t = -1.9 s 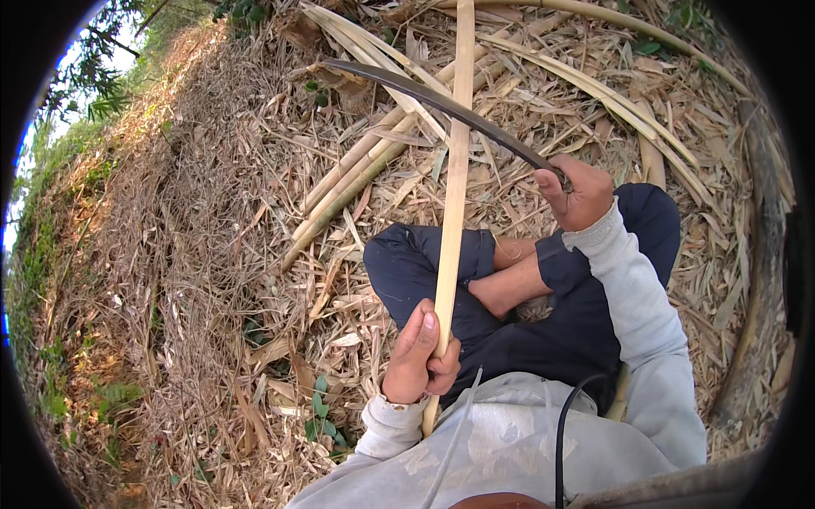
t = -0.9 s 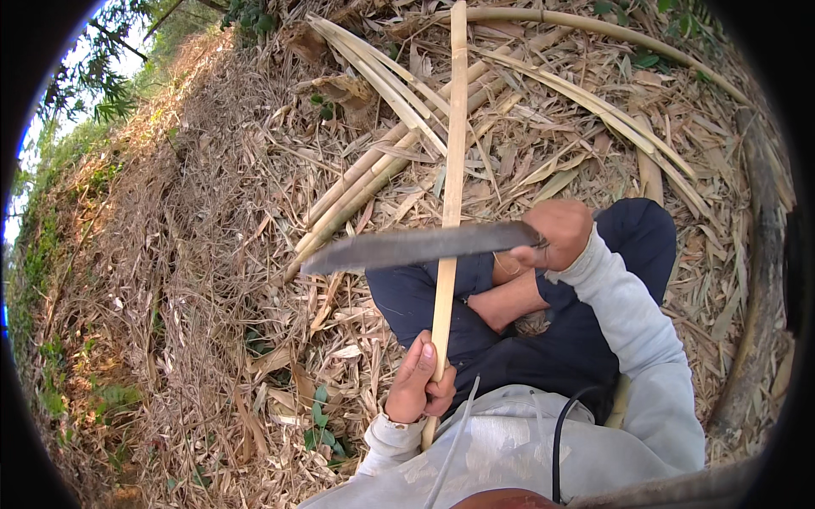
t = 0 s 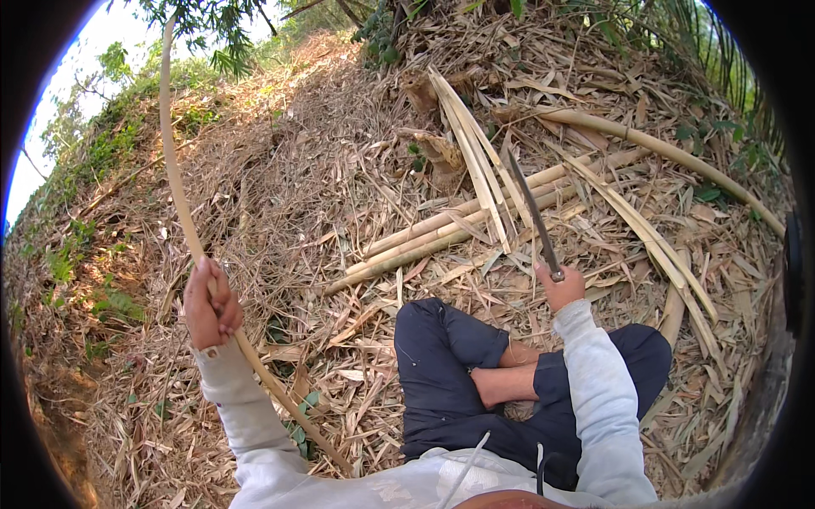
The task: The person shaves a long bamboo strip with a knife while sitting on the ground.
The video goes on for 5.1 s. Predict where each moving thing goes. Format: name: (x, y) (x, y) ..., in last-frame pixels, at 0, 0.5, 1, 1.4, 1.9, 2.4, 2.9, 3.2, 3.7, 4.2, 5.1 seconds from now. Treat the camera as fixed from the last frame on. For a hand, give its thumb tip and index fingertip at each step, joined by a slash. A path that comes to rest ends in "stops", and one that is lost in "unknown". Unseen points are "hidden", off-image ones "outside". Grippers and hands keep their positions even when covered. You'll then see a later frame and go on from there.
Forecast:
long dark-bladed knife: (539, 225) (498, 243) (538, 256) (483, 277) (496, 258) (554, 224) (469, 307) (465, 313) (472, 312) (443, 358) (444, 329)
long pale bamboo strip: (197, 255) (263, 253) (361, 339) (385, 346) (483, 376) (499, 350) (474, 270) (493, 290) (497, 301) (480, 294) (466, 271)
left hand: (197, 262)/(214, 270) (214, 242)/(238, 233) (373, 331)/(391, 323) (375, 340)/(397, 331) (411, 441)/(401, 429) (392, 465)/(382, 470) (457, 318)/(472, 342) (467, 330)/(476, 348) (469, 359)/(473, 383) (438, 363)/(442, 390) (419, 377)/(423, 404)
right hand: (535, 267)/(548, 277) (492, 310)/(502, 320) (507, 306)/(518, 310) (482, 335)/(502, 332) (500, 321)/(516, 317) (536, 277)/(548, 282) (512, 336)/(525, 316) (494, 355)/(510, 342) (506, 363)/(531, 345) (497, 359)/(531, 344) (485, 358)/(525, 344)

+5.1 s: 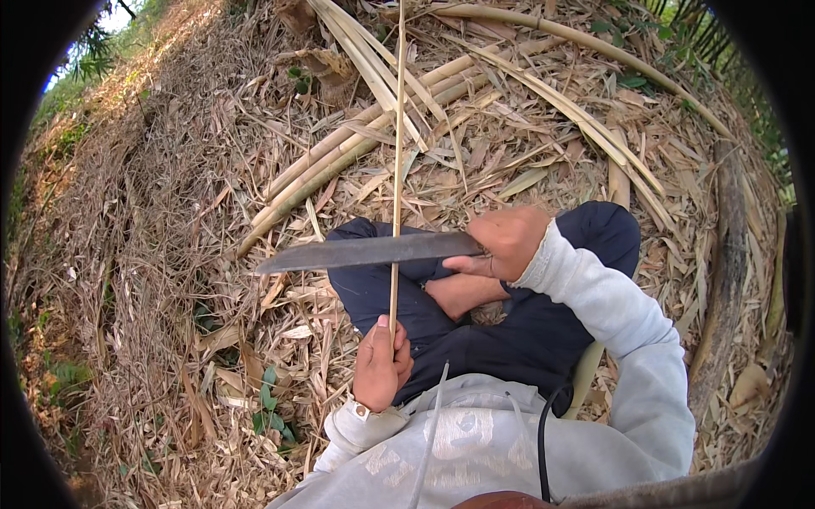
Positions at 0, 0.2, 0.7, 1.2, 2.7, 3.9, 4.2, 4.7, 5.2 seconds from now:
long dark-bladed knife: (392, 248) (404, 209) (394, 257) (394, 294) (406, 185) (445, 155) (446, 179) (468, 151) (489, 128)
long pale bamboo strip: (399, 172) (415, 182) (405, 171) (405, 173) (402, 154) (231, 129) (249, 252) (235, 241) (294, 283)
left hand: (382, 314)/(399, 345) (387, 318)/(404, 348) (387, 308)/(404, 337) (391, 300)/(406, 321) (382, 337)/(392, 359) (323, 209)/(345, 221) (306, 249)/(335, 240) (275, 291)/(259, 291) (232, 297)/(220, 309)
right hand: (453, 269)/(493, 241) (465, 234)/(503, 217) (457, 282)/(495, 252) (455, 276)/(492, 255) (469, 193)/(499, 183) (444, 208)/(461, 225) (436, 248)/(457, 246) (463, 228)/(480, 217) (487, 189)/(503, 187)

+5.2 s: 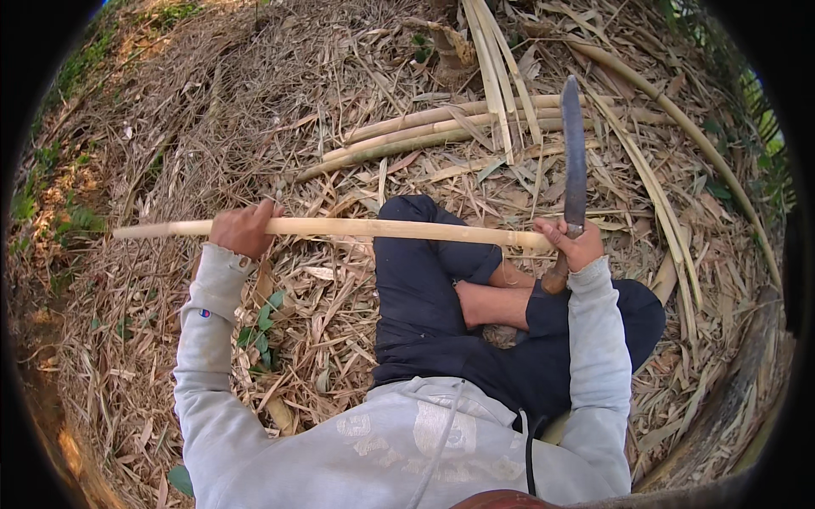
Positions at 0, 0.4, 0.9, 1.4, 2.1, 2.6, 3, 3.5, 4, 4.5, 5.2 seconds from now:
long dark-bladed knife: (576, 172) (575, 165) (440, 257) (448, 250) (483, 198) (491, 153) (468, 179) (613, 156) (600, 149) (595, 140) (589, 142)
long pale bamboo strip: (344, 227) (443, 164) (506, 179) (508, 181) (529, 155) (511, 148) (494, 161) (403, 141) (413, 74) (479, 56) (481, 58)
left hand: (280, 215)/(263, 220) (393, 252)/(392, 276) (460, 258)/(463, 265) (467, 250)/(468, 261) (453, 261)/(448, 289) (433, 264)/(430, 296) (416, 273)/(413, 304) (378, 228)/(380, 241) (444, 14)/(447, 19) (485, 133)/(466, 127) (485, 89)/(484, 94)
right hand: (550, 225)/(565, 230) (554, 223)/(562, 231) (483, 288)/(506, 266) (499, 269)/(523, 243) (536, 228)/(564, 215) (536, 206)/(566, 203) (530, 194)/(557, 191) (618, 181)/(602, 206) (607, 176)/(592, 206) (601, 173)/(588, 199) (591, 177)/(580, 202)

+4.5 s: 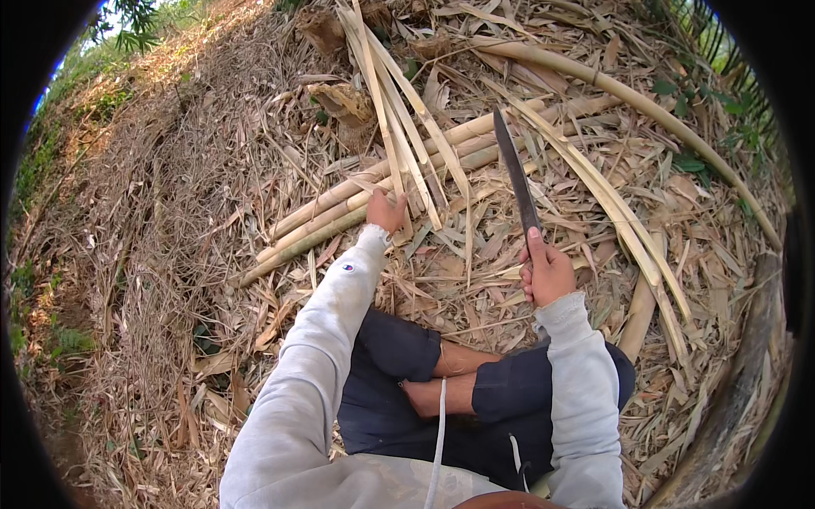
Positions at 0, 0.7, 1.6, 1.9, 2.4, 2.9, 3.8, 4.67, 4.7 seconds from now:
long dark-bladed knife: (520, 185) (513, 187) (528, 183) (544, 185) (623, 178) (614, 254) (651, 203) (762, 351) (754, 362)
long pale bamboo strip: (378, 102) (381, 103) (403, 104) (389, 110) stops
long tan bamboo strip: (611, 193) (611, 193) (611, 193) (611, 193) (611, 193) (611, 193) (619, 191) (734, 250) (736, 248)
left hand: (403, 193)/(383, 191) (389, 143)/(392, 146) (427, 183)/(430, 190) (367, 128)/(374, 133) (258, 304)/(228, 300) (328, 348)/(310, 329) (327, 346)/(311, 332) (549, 428)/(557, 405) (561, 431)/(570, 407)
right hand: (534, 229)/(525, 263) (524, 235)/(517, 267) (528, 223)/(521, 250) (542, 218)/(532, 245) (606, 215)/(608, 228) (609, 285)/(623, 273) (654, 243)/(667, 236) (678, 412)/(700, 401) (669, 417)/(691, 401)

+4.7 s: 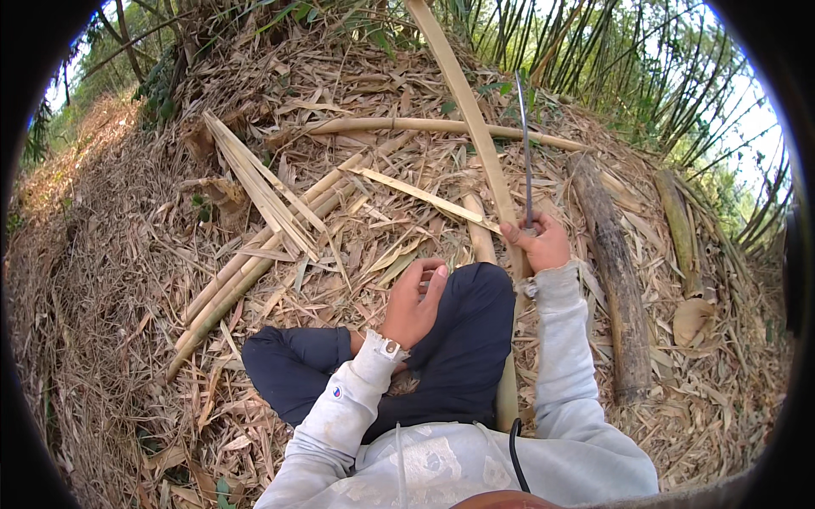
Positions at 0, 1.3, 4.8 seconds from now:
long dark-bladed knife: (527, 165) (336, 273) (375, 316)
long tan bamboo strip: (484, 143) (309, 312) hidden
left hand: (440, 272)/(439, 265) (234, 413)/(219, 405) unknown
right hand: (503, 227)/(520, 222) (356, 363)/(385, 313) (384, 347)/(382, 347)

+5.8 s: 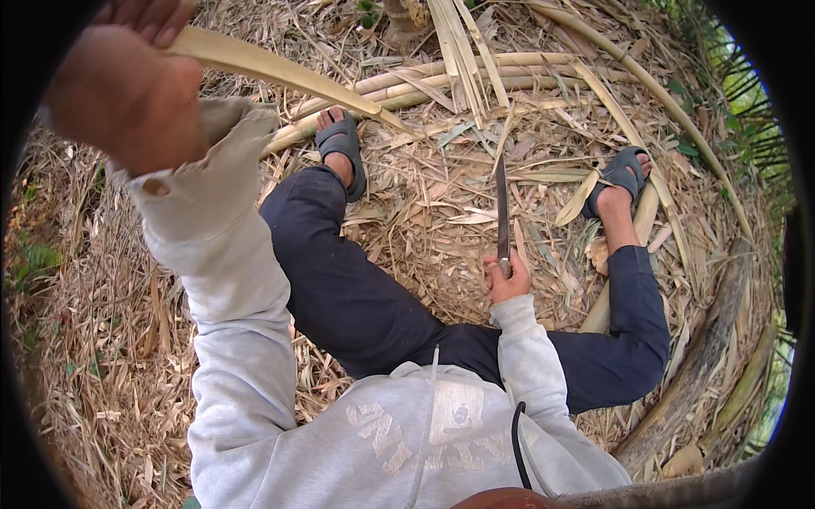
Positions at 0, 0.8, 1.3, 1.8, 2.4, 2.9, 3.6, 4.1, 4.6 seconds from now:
long dark-bladed knife: (503, 219) (390, 127) (384, 94) (378, 79) (462, 171) (412, 125) (427, 81) (409, 81) (403, 87)
long tan bamboo strip: (290, 74) (240, 42) (260, 25) (292, 47) (283, 35) (289, 40) (301, 52) (294, 79) (315, 49)
right hand: (492, 264)/(491, 259) (401, 185)/(414, 178) (397, 149)/(414, 155) (406, 135)/(427, 140) (474, 219)/(476, 224) (423, 169)/(437, 179) (431, 158)/(444, 163) (435, 156)/(445, 156) (424, 149)/(437, 155)

